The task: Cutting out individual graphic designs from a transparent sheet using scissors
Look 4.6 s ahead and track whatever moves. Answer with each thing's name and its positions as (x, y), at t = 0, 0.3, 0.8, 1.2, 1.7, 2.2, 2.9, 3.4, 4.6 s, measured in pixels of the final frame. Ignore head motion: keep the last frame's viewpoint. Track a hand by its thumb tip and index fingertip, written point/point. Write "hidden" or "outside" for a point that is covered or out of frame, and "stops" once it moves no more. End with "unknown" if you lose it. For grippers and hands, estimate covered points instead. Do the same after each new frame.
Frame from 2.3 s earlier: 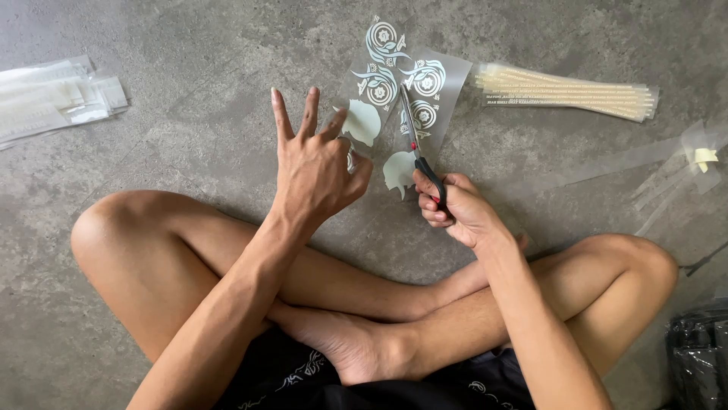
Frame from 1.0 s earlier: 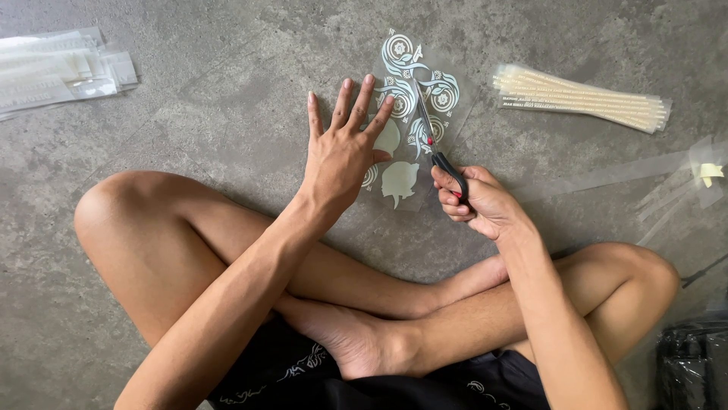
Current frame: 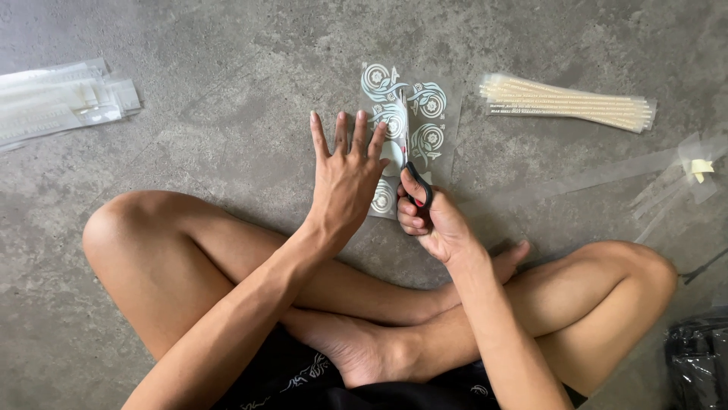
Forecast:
black and red scissors: (406, 156) (410, 165) (420, 137) (428, 140) (402, 212) (400, 167) (391, 159) (399, 162) (419, 165)
transparent sheet of printed designs: (400, 137) (401, 148) (409, 151) (410, 153) (393, 115) (381, 113) (383, 117) (383, 122) (406, 168)
left hand: (389, 163)/(386, 123) (357, 148)/(374, 133) (394, 222)/(403, 148) (398, 203)/(408, 142) (357, 129)/(352, 181) (362, 128)/(357, 175) (368, 133)/(359, 178) (374, 142)/(362, 184) (385, 178)/(384, 152)
right hand: (404, 169)/(398, 191) (408, 172)/(400, 199) (423, 144)/(402, 169) (429, 155)/(409, 173) (405, 228)/(388, 253) (391, 184)/(384, 205) (382, 171)/(372, 193) (393, 179)/(387, 200) (423, 178)/(434, 198)

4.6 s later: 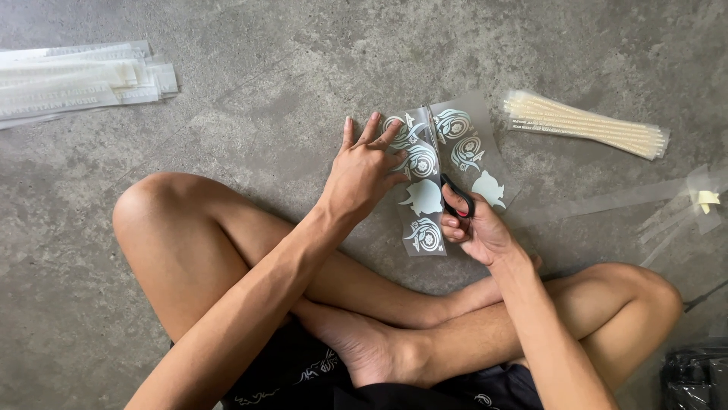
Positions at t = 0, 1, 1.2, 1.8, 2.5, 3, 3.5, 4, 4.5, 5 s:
black and red scissors: (440, 171) (462, 153) (534, 147) (533, 165) (440, 238) (429, 231) (433, 242) (432, 227) stops
transparent sheet of printed designs: (425, 173) (403, 177) (391, 167) (349, 102) (342, 100) stops
clear cutout with solid white shape: hidden hidden (518, 296) (518, 296) (433, 208) (429, 192) (423, 188) (413, 182) (404, 177) (403, 172)
left hand: (406, 181)/(407, 156) (392, 176)/(398, 151) (385, 155)/(397, 130) (391, 172)/(394, 144) (410, 194)/(398, 145) (400, 185)/(397, 144) (404, 178)/(396, 145) (407, 198)/(396, 147) (402, 201)/(397, 147) (400, 186)/(399, 145)
right hand: (443, 183)/(452, 204) (458, 178)/(456, 197) (502, 176)/(499, 182) (499, 180)/(485, 191) (458, 250)/(435, 276) (440, 249)/(424, 270) (439, 258)/(429, 280) (432, 248)/(425, 269) (428, 243)/(430, 263) (431, 242)/(429, 263)

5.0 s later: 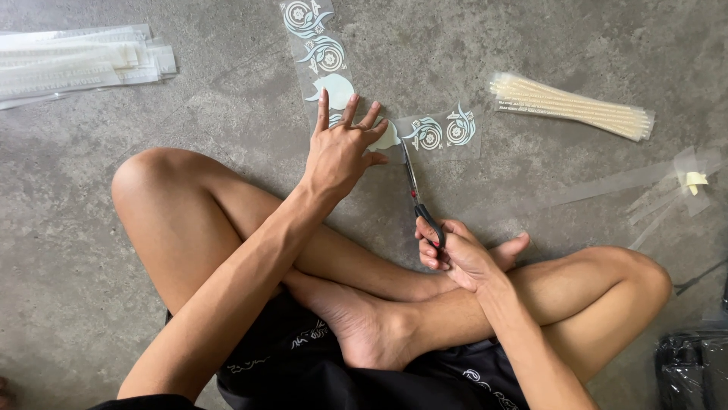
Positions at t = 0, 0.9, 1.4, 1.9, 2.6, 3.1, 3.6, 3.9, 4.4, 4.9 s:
black and red scissors: (415, 198) (413, 192) (413, 193) (403, 186) (424, 189) (450, 218) (443, 218) (443, 205) (439, 195) (438, 193)
clear cutout with solid white shape: (384, 136) (379, 138) (381, 139) (381, 138) (374, 133) (370, 128) stops
clear cutout with floral swirl: (425, 134) (425, 134) (425, 134) (425, 134) (425, 134) (443, 141) (442, 141) (444, 141) (445, 130) (441, 130)
left hand: (388, 163)/(387, 124) (383, 162)/(389, 124) (382, 164)/(388, 124) (385, 166)/(387, 127) (378, 162)/(378, 121) (423, 173)/(428, 138) (425, 167)/(425, 139) (425, 173)/(424, 138) (429, 167)/(428, 133) (421, 177)/(435, 133)
right hand: (418, 216)/(417, 238) (417, 213)/(423, 230) (415, 215)/(423, 232) (402, 204)/(399, 226) (424, 211)/(415, 230) (455, 227)/(438, 253) (442, 229)/(431, 252) (440, 218)/(430, 239) (431, 211)/(426, 231) (431, 209)/(426, 228)

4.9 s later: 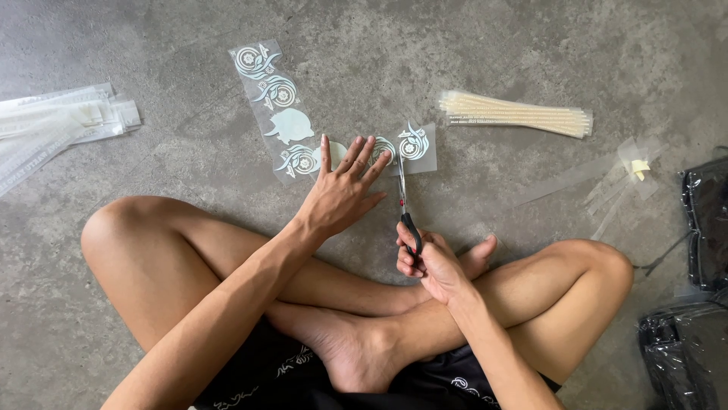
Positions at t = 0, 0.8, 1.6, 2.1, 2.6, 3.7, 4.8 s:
black and red scissors: (404, 207) (403, 206) (403, 205) (402, 205) (402, 199) (401, 190) (409, 195)
left hand: (386, 194)/(392, 152) (385, 198)/(395, 166) (384, 196)/(392, 171) (383, 195)/(392, 172) (381, 195)/(390, 175) (380, 193)/(389, 176) (377, 186)/(382, 174)
right hand: (398, 223)/(397, 241) (401, 220)/(400, 241) (401, 219)/(397, 238) (394, 219)/(401, 241) (400, 213)/(398, 232) (400, 204)/(397, 222) (401, 215)/(405, 234)

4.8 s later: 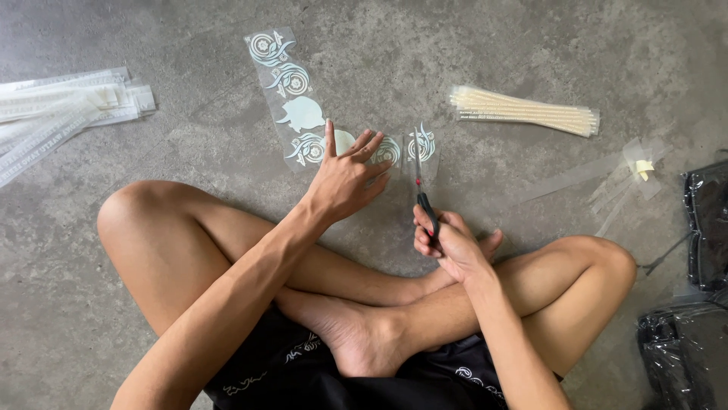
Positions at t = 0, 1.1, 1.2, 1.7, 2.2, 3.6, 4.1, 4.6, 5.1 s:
black and red scissors: (419, 187) (452, 194) (448, 194) (454, 189) (502, 151) (439, 195) (437, 202) (430, 205) (435, 194)
clear cutout with floral swirl: (423, 145) (416, 150) (418, 146) (425, 127) (429, 155) (421, 142) stops
clear cutout with floral swirl: (387, 151) hidden hidden (391, 169) hidden hidden hidden hidden hidden
left hand: (387, 177)/(392, 165) (412, 156)/(407, 137) (418, 154)/(410, 139) (429, 142)/(420, 108) (433, 163)/(424, 127) (433, 149)/(429, 140) (432, 148)/(427, 130) (423, 145)/(404, 118) (426, 153)/(403, 115)
right hand: (410, 206)/(413, 226) (433, 213)/(435, 232) (431, 212)/(431, 232) (440, 208)/(427, 220) (456, 161)/(463, 165) (430, 222)/(420, 232) (428, 227)/(423, 241) (418, 230)/(415, 244) (429, 219)/(418, 233)

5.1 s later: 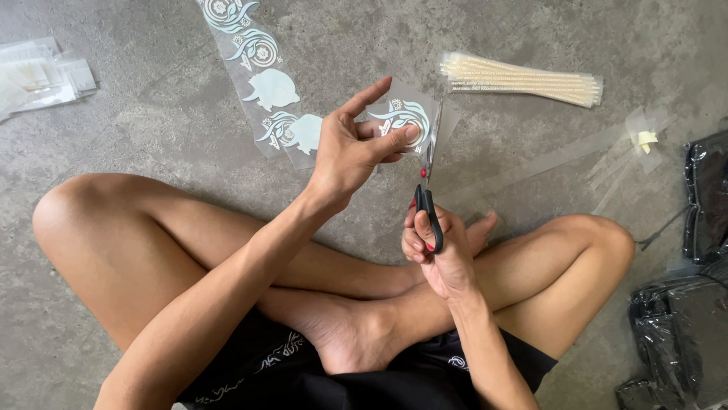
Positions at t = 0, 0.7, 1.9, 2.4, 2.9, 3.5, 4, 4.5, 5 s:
left hand: (413, 134)/(386, 89) (409, 123)/(387, 82) (407, 126)/(389, 87) (415, 136)/(394, 91) (412, 134)/(397, 92) (416, 140)/(398, 99) (411, 134)/(394, 98) stops

